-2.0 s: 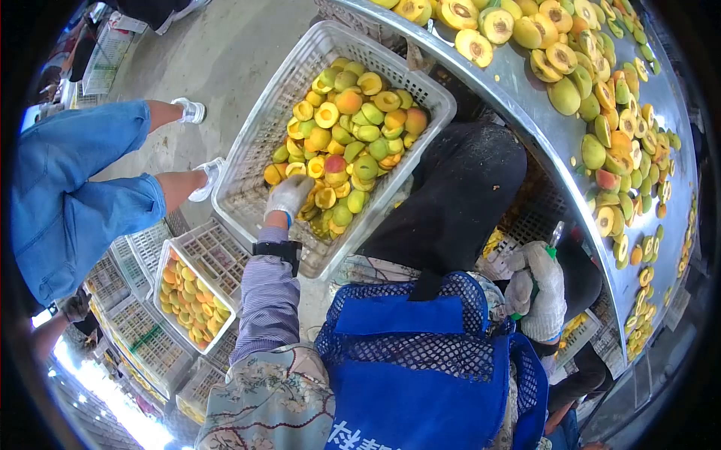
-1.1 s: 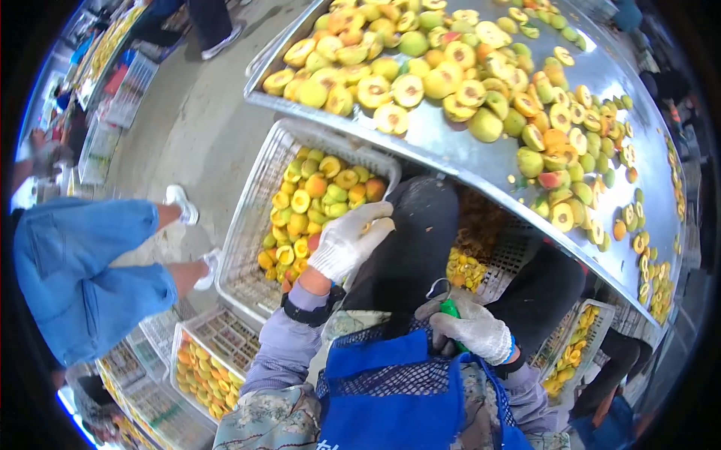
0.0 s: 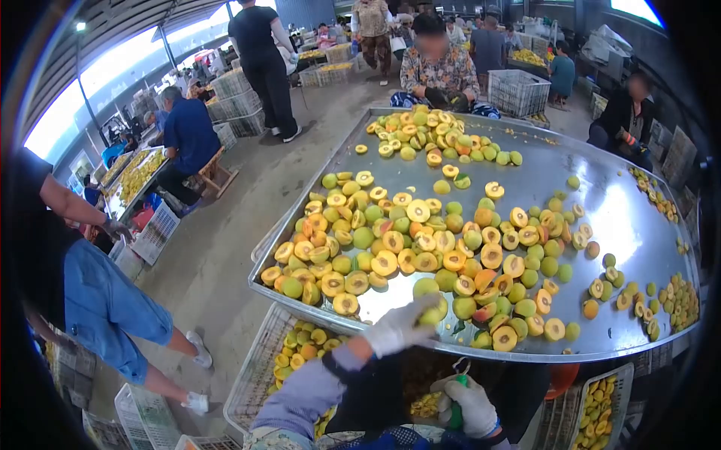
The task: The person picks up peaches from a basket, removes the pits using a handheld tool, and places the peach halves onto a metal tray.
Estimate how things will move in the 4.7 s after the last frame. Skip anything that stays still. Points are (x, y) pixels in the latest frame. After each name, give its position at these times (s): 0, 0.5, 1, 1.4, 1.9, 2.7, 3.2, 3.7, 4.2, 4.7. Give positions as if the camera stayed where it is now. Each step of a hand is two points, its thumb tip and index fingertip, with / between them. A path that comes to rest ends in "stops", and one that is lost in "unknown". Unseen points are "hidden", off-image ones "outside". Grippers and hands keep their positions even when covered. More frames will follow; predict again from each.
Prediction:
green-handled metal pitting tool: (461, 379) (484, 384) (495, 383) (499, 382) (504, 387) (491, 391) (467, 411) (501, 392) (452, 417) (449, 420)
yellow peach half: hidden hidden (477, 402) (479, 407) (471, 399) (458, 388) (436, 391) (454, 415) (422, 383) (442, 400)
left hand: (434, 331)/(435, 299) (461, 405)/(481, 387) (473, 418)/(482, 393) (487, 417)/(483, 400) (459, 400)/(478, 372) (464, 401)/(469, 383) (440, 404)/(445, 384) (457, 423)/(462, 403) (422, 379)/(435, 363) (440, 398)/(457, 372)
right hand: (450, 385)/(436, 390) (496, 380)/(473, 387) (500, 383)/(477, 384) (499, 387)/(480, 384) (492, 389)/(481, 382) (481, 390)/(477, 379) (473, 390)/(463, 382) (489, 393)/(479, 380) (437, 424)/(440, 416) (433, 427)/(438, 414)

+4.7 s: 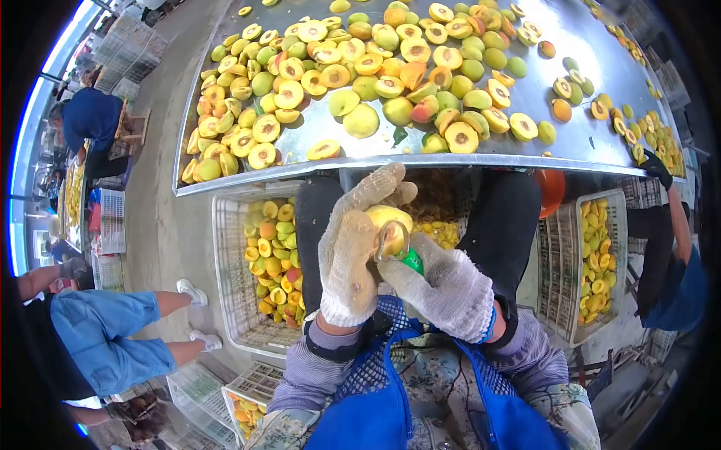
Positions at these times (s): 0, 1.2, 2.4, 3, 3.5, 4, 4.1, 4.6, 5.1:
green-handled metal pitting tool: (409, 259) (431, 257) (468, 242) (420, 221) (429, 223) (426, 233) (428, 230) (430, 231) (439, 238)
yellow peach half: (386, 228) (437, 225) hidden hidden hidden hidden hidden hidden hidden
yellow peach half: (323, 150) (323, 150) (323, 150) (349, 127) (381, 174) (403, 192) (408, 191) (414, 192) (434, 189)
left hand: (360, 221)/(386, 176) (447, 211)/(454, 210) (283, 188)/(290, 182) (359, 132)/(346, 113) (376, 157)/(388, 143) (371, 178)/(386, 154) (389, 194)/(386, 163) (387, 176)/(410, 157) (424, 218)/(425, 171)
right hand: (386, 274)/(391, 252) (416, 278)/(403, 303) (453, 248)/(442, 274) (400, 224)/(406, 254) (402, 227)/(411, 243) (400, 241)/(404, 240) (405, 241)/(404, 234) (406, 266)/(395, 239) (412, 252)/(406, 268)

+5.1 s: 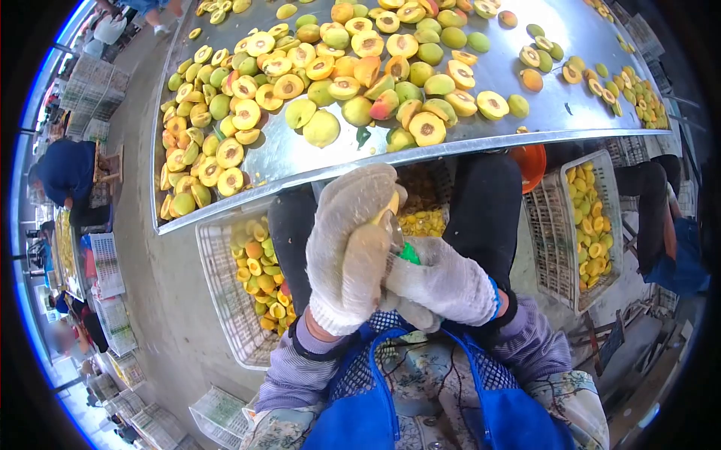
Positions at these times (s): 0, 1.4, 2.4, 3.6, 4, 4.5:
green-handled metal pitting tool: (407, 252) (424, 267) (411, 262) (425, 281) (422, 261) (389, 270)
yellow peach half: (388, 209) (445, 232) (393, 238) (375, 243) (263, 253) hidden
left hand: (381, 242)/(376, 190) (436, 228)/(447, 204) (375, 171)/(425, 190) (339, 172)/(418, 200) (241, 241)/(267, 210) (364, 284)/(355, 236)
right hand: (379, 273)/(377, 287) (408, 286)/(399, 306) (407, 285)/(385, 289) (411, 307)/(396, 312) (405, 283)/(420, 311) (369, 288)/(383, 307)

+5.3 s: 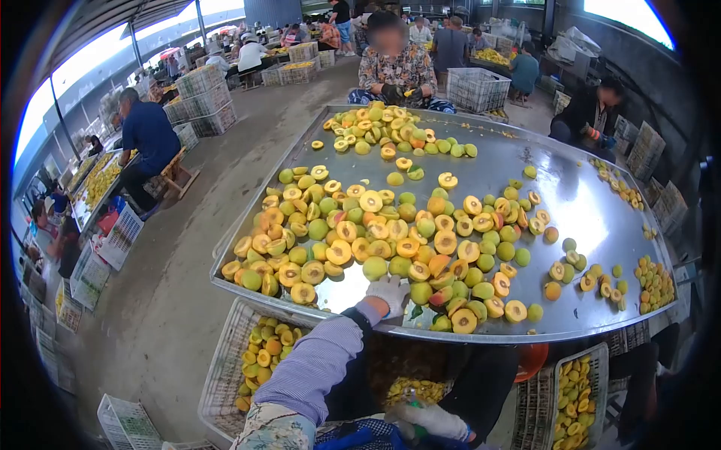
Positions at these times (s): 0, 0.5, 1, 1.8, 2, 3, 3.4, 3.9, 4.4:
green-handled metal pitting tool: (415, 405) (416, 401) (429, 384) (439, 389) (440, 389) (431, 395) (435, 401) (447, 394) (450, 418)
green-skinned peach half: (392, 302) (392, 308) (407, 360) (414, 378) (404, 379) (416, 375) (431, 379) (452, 384) (473, 389)
left hand: (405, 306)/(406, 289) (397, 309)/(401, 295) (402, 348)/(421, 335) (412, 362)/(424, 351) (402, 359)/(422, 354) (398, 355)/(415, 343) (422, 376)/(426, 354) (449, 392)/(457, 367) (463, 387)/(474, 367)
right hand: (399, 412)/(390, 419) (407, 407)/(397, 406) (422, 393)/(409, 397) (427, 397)/(424, 398) (429, 394)/(427, 396) (414, 408)/(422, 396) (419, 406)/(413, 408) (445, 406)/(428, 432) (448, 398)/(431, 424)

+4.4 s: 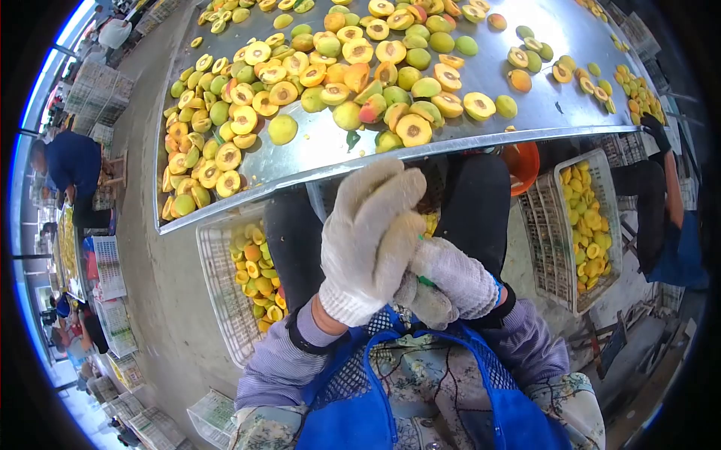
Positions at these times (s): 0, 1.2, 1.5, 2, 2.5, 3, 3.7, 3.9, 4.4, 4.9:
green-handled metal pitting tool: (424, 279) (418, 249) (412, 235) (401, 238) (387, 241) (381, 236) (399, 241) (407, 229) (376, 254) (382, 255)
green-skinned peach half: (427, 228) (415, 207) (416, 205) (393, 201) (356, 208) (370, 210) (352, 217) (354, 217) (332, 211) (348, 219)
left hand: (415, 226)/(417, 188) (412, 212)/(416, 180) (412, 186)/(415, 165) (389, 202)/(390, 169) (371, 193)/(375, 170) (372, 178)/(384, 176) (332, 186)/(354, 177) (333, 198)/(344, 170) (306, 200)/(329, 176) (324, 212)/(335, 179)
right hand: (405, 248)/(402, 292) (404, 260)/(398, 301) (398, 246)/(384, 292) (385, 245)/(382, 289) (364, 251)/(370, 294) (358, 251)/(365, 284) (380, 260)/(375, 245) (378, 231)/(383, 236) (347, 263)/(362, 266) (353, 264)/(363, 286)

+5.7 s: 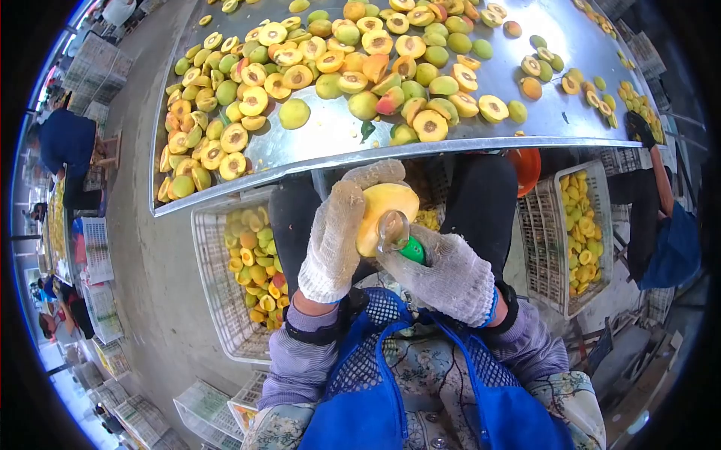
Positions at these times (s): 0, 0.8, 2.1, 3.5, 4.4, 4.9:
green-handled metal pitting tool: (411, 249) (418, 251) (415, 256) (457, 254) (468, 225) (445, 228)
green-skinned peach half: (386, 218) (399, 221) (399, 226) (457, 220) (468, 182) (435, 189)
left hand: (335, 186)/(390, 172) (395, 162)/(423, 184) (395, 211)/(395, 179) (466, 223)/(470, 184) (489, 174)/(480, 160) (451, 189)/(446, 160)
right hand: (387, 274)/(372, 255) (409, 276)/(386, 255) (395, 267)/(400, 276) (442, 274)/(439, 298) (448, 246)/(434, 261) (421, 255)/(423, 278)

